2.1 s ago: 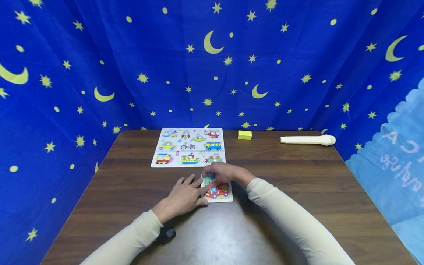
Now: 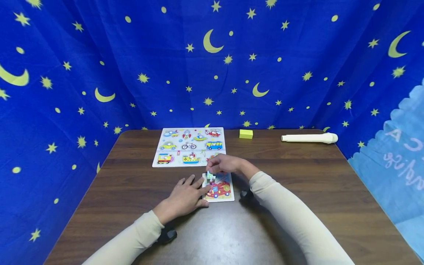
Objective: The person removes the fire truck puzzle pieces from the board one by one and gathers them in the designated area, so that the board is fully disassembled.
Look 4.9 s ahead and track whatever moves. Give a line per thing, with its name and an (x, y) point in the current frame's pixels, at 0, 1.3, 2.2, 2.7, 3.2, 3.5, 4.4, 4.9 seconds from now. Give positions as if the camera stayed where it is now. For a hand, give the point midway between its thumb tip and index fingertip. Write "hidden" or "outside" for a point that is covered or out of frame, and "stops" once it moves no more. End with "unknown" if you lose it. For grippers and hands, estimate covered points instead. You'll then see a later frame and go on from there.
green and blue corner puzzle piece: (211, 177) (221, 171) (247, 167) stops
blue and green edge puzzle piece: (219, 179) (219, 179) (214, 177) (216, 178) (217, 177) (216, 176) (258, 168) (259, 169)
right hand: (208, 172) (221, 173) (211, 181) (212, 176) (212, 174) (212, 174) (254, 166) (236, 167)

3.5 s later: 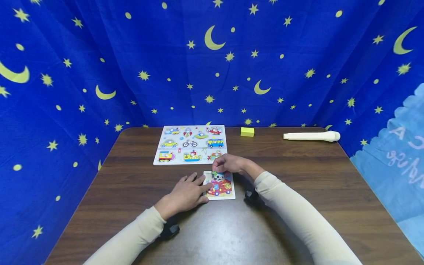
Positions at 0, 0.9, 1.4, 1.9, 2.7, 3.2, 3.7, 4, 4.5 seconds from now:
blue and green edge puzzle piece: (217, 174) (260, 167) stops
light blue corner puzzle piece: (227, 177) (227, 177) (227, 177) (227, 177) (226, 177) (227, 177) (229, 177) (231, 177) (272, 164)
left hand: (209, 193) (209, 193) (210, 192) (210, 192) (219, 200) stops
right hand: (213, 172) (255, 164) (238, 165) (223, 181) (223, 182) (224, 182) (229, 182) (231, 181) (269, 168)

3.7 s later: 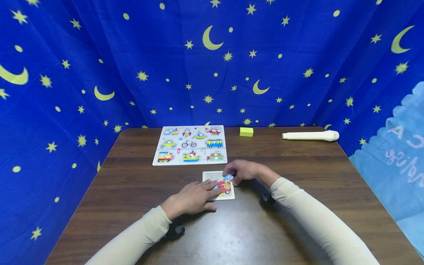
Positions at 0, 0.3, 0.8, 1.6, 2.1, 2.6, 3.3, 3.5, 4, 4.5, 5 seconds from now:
light blue corner puzzle piece: (228, 177) (230, 177) (271, 164) stops
right hand: (228, 182) (230, 181) (268, 168) (258, 167) (227, 186) (227, 188) (227, 186) (226, 186) (227, 186) (226, 186) (228, 182)

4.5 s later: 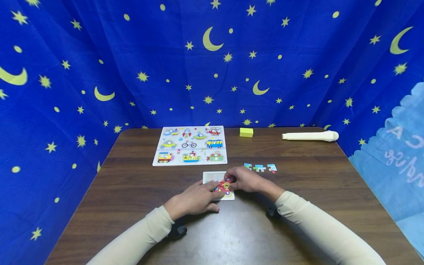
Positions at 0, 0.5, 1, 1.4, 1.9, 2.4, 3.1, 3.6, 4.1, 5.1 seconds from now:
red puzzle piece with yellow hose: (226, 185) (227, 183) (271, 166) (274, 172) (275, 178) stops
right hand: (226, 186) (228, 183) (270, 168) (274, 173) (275, 178) (267, 172) (219, 186) (219, 187) (217, 186) (216, 184)

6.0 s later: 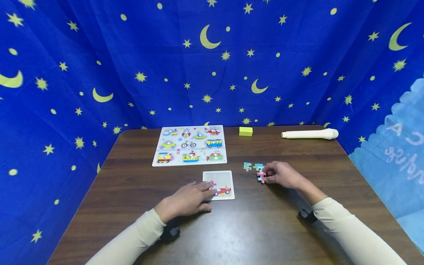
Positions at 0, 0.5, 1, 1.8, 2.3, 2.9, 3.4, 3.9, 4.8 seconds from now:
pink and white edge puzzle piece: (212, 185) (212, 185) (212, 185) (210, 185) (210, 185) (210, 184) (241, 171) (250, 176) (250, 176)
right hand: (262, 177) (256, 170) (215, 183) (211, 188) (211, 186) (211, 185) (240, 174) (250, 176) (225, 192)

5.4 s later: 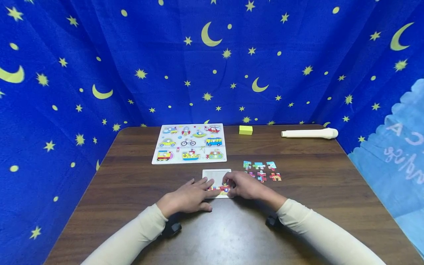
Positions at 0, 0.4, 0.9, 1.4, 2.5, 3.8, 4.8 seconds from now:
corner puzzle piece with rear wheel: (226, 190) (227, 189) (267, 186) (280, 188) hidden (280, 189) (280, 189)
right hand: (225, 191) (227, 191) (265, 187) (279, 189) (227, 187) (219, 191) (218, 193)

